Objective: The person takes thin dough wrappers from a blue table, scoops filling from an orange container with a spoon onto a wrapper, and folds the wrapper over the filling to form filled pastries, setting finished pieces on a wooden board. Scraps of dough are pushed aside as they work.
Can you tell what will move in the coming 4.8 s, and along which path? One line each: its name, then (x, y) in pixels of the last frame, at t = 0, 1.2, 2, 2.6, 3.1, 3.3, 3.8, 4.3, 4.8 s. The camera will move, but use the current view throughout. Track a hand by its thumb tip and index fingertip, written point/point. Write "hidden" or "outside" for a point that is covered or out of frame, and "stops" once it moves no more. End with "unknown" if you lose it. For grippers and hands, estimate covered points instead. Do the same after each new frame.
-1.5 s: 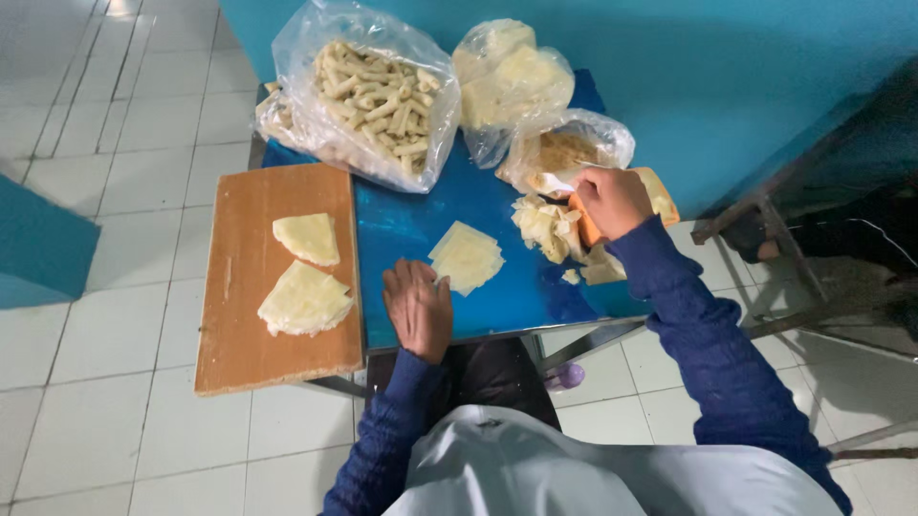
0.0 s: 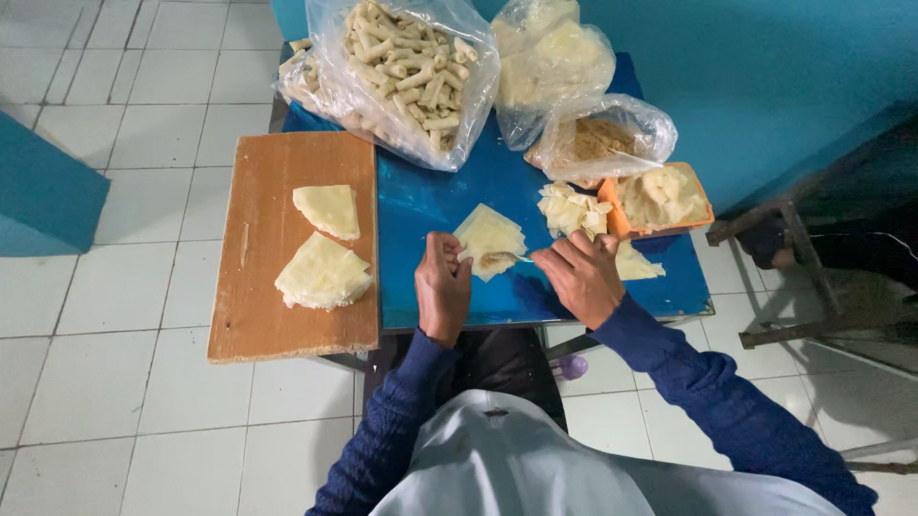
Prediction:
white plastic spoon: (514, 258) (615, 141) stops
left hand: (470, 259)/(455, 245) (478, 256)/(465, 239) (477, 261)/(499, 229) (479, 260)/(480, 229) (469, 266)/(470, 233) (467, 265)/(468, 229) (466, 263)/(472, 224) stops
right hand: (538, 265)/(535, 257) (534, 246)/(541, 242) (529, 266)/(513, 255) (520, 246)/(522, 235) (524, 250)/(512, 234) (516, 244)/(515, 233) (515, 239)/(516, 233) (516, 238)/(514, 237) (511, 233)/(516, 227)

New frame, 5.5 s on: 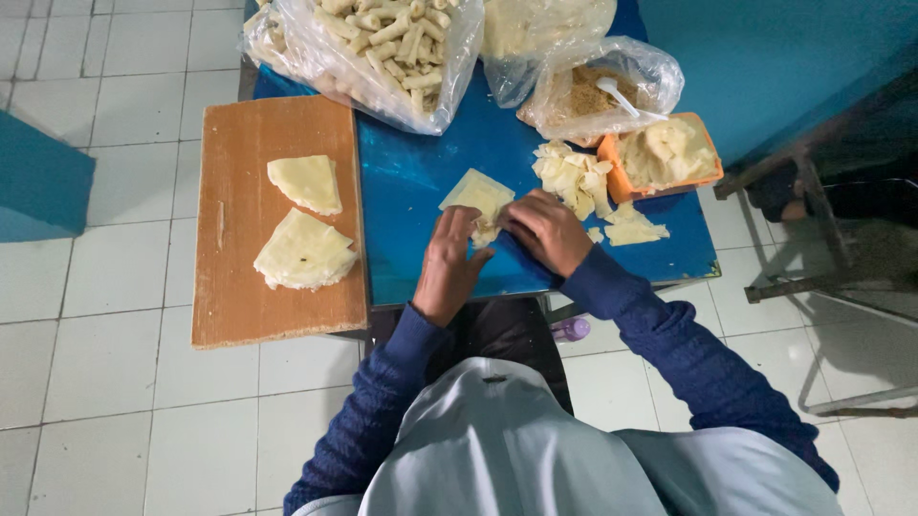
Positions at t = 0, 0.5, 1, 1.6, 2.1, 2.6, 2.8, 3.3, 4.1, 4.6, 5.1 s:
white plastic spoon: (617, 95) (617, 95) (617, 95) (617, 95) (617, 95) (617, 95) (617, 95) (617, 95) (617, 95) (604, 95) (593, 95)
thin dough wrapper: (482, 212) (481, 210) (477, 214) (484, 205) (484, 204) (478, 207) (473, 211) (465, 203) (452, 181) hidden hidden
left hand: (489, 256)/(479, 217) (475, 221)/(477, 223) (469, 217)/(476, 207) (470, 211)/(475, 208) (474, 206)/(479, 199) (473, 210)/(470, 207) (471, 222)/(476, 207) (461, 221)/(454, 193) (439, 251)/(449, 217) (433, 254)/(449, 219) (441, 250)/(457, 219)
right hand: (508, 226)/(506, 216) (498, 209)/(499, 208) (486, 228)/(486, 211) (499, 209)/(495, 193) (493, 210)/(498, 207) (487, 214)/(490, 203) (483, 209)/(488, 202) (483, 207)/(475, 196) (456, 187)/(435, 151) outside (603, 100)/(606, 95)

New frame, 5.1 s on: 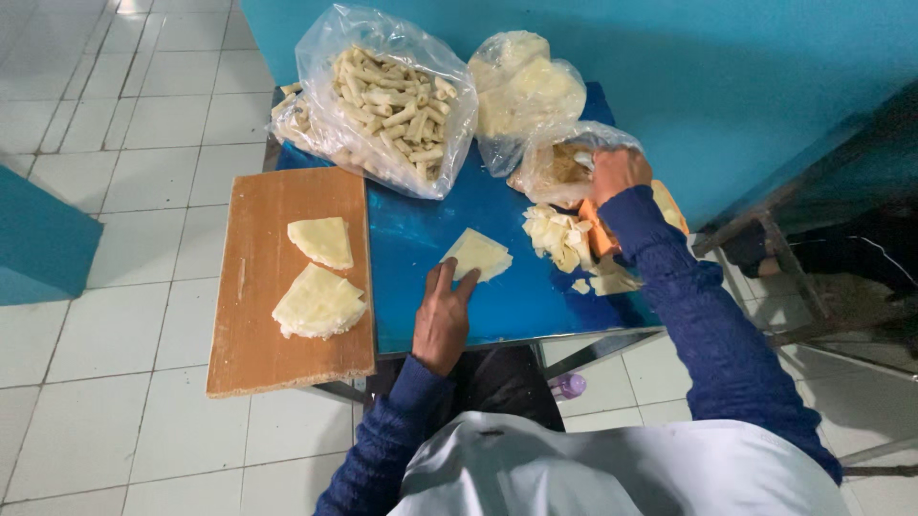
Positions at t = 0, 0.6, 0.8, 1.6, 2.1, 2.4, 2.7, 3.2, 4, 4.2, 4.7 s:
white plastic spoon: (587, 161) (584, 171) (583, 175) (519, 252) (512, 256) (536, 239) (614, 146) (606, 159) stops
thin dough wrapper: (479, 257) (488, 254) (488, 254) (496, 250) (497, 251) (501, 252) (500, 253) (497, 252) (492, 254) stops
left hand: (460, 299)/(474, 270) (467, 268)/(457, 262) (466, 269)/(459, 267) (479, 263)/(464, 245) (482, 257)/(470, 240) (486, 260)/(474, 241) (494, 284)/(484, 252) (483, 275)/(483, 251) (492, 280)/(489, 257) (493, 277)/(490, 259) (476, 254)/(479, 254)
right hand: (596, 165)/(598, 161) (589, 162)/(589, 168) (591, 166)/(587, 171) (545, 251)/(539, 248) (547, 266)/(533, 254) (572, 252)/(559, 239) (623, 166)/(621, 158) (526, 252)/(530, 247) (510, 258)/(510, 254) (508, 249)/(508, 246) (502, 258)/(495, 251)

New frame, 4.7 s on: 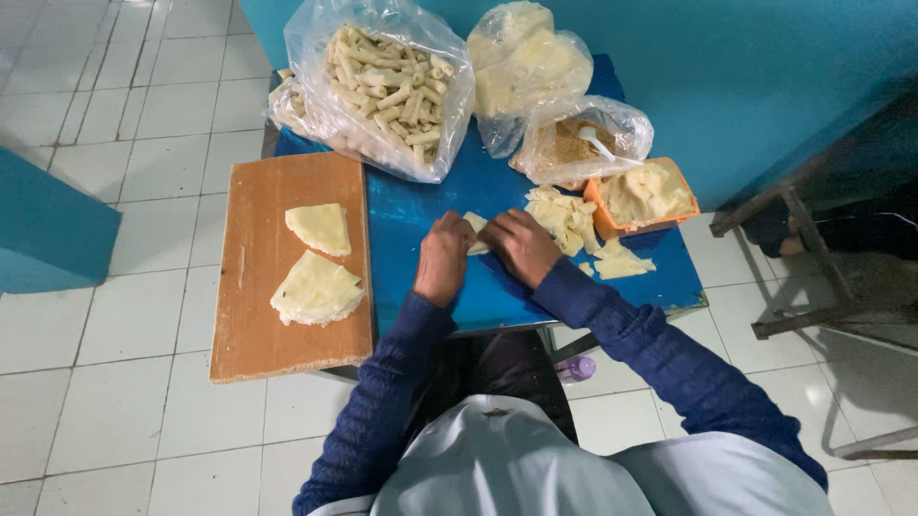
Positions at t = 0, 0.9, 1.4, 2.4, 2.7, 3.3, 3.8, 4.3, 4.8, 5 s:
white plastic spoon: (598, 143) (598, 143) (598, 143) (598, 143) (598, 143) (599, 135) (599, 129) (583, 150) (586, 167) (516, 251)
thin dough wrapper: (476, 236) (477, 237) (474, 234) (470, 215) (479, 194) hidden hidden hidden hidden hidden
thin dough wrapper: hidden hidden hidden (473, 235) (473, 235) (473, 235) (495, 271) (477, 281) stops
left hand: (464, 240)/(467, 240) (473, 250)/(471, 240) (467, 238)/(465, 236) (451, 243)/(441, 238) (449, 239)/(445, 236) (456, 226)/(453, 226) (469, 258)/(466, 258) (454, 291)/(443, 271) (448, 292)/(436, 273) (450, 294)/(436, 277)
right hand: (491, 244)/(483, 237) (486, 239)/(488, 233) (478, 242)/(481, 234) (486, 214)/(453, 182) (488, 199)/(478, 159) (564, 72)/(549, 65) (614, 124)/(616, 125) (591, 144)/(591, 150) (610, 174)/(603, 170) (547, 257)/(538, 250)

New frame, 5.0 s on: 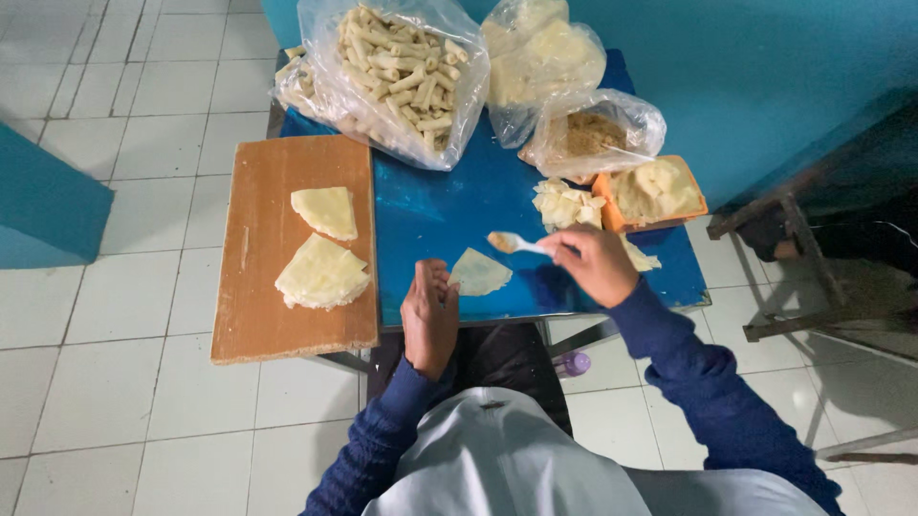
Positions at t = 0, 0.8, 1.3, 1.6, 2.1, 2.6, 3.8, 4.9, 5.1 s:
white plastic spoon: (522, 245) (495, 275) (606, 147) (597, 133) stops
thin dough wrapper: (479, 274) (481, 270) (484, 273) (484, 272) (479, 273) (477, 269) (475, 264) (462, 250) (462, 247)
left hand: (454, 285)/(441, 268) (461, 277)/(451, 255) (467, 278)/(460, 255) (474, 292)/(461, 264) (478, 300)/(471, 265) (484, 302)/(476, 273) (476, 272)/(471, 264) (452, 264)/(454, 248) (415, 291)/(422, 271)
right hand: (552, 252)/(544, 245) (536, 288)/(515, 271) (620, 162)/(621, 149) (520, 270)/(522, 255) (503, 274)/(499, 263) (500, 277)/(500, 271) (485, 274)/(484, 264) (492, 261)/(472, 239) (482, 255)/(466, 233)

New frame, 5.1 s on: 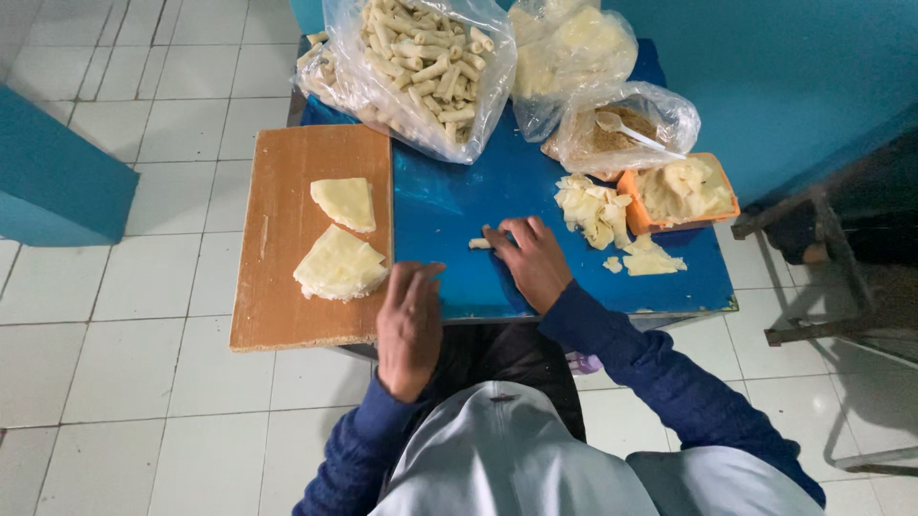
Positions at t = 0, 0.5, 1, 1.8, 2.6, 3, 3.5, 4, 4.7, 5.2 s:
thin dough wrapper: (480, 244) (472, 41) hidden hidden hidden hidden hidden hidden hidden hidden
small stack of dough wrappers: hidden hidden (323, 249) (346, 237) (442, 245) (452, 253) (457, 285) (460, 278) (458, 272) (452, 276)
translucent dough wrapper: hidden hidden hidden hidden hidden (480, 271) (531, 216) (493, 219) (496, 216) hidden
translucent dough wrapper: hidden hidden hidden hidden hidden hidden hidden hidden (490, 263) (491, 217)
left hand: (432, 289)/(441, 269) (309, 275)/(304, 265) (292, 276)/(296, 257) (331, 285)/(335, 269) (447, 266)/(449, 246) (455, 267)/(465, 256) (431, 281)/(450, 270) (440, 277)/(457, 268) (461, 269)/(455, 258) (441, 275)/(443, 268)
right hand: (501, 253)/(485, 230) (452, 116)/(451, 78) (343, 253)/(350, 243) (357, 229)/(364, 230) (457, 272)/(460, 256) (495, 247)/(488, 250) (550, 193)/(544, 194) (502, 244)/(494, 232) (504, 252)/(501, 253) (496, 232)/(495, 225)

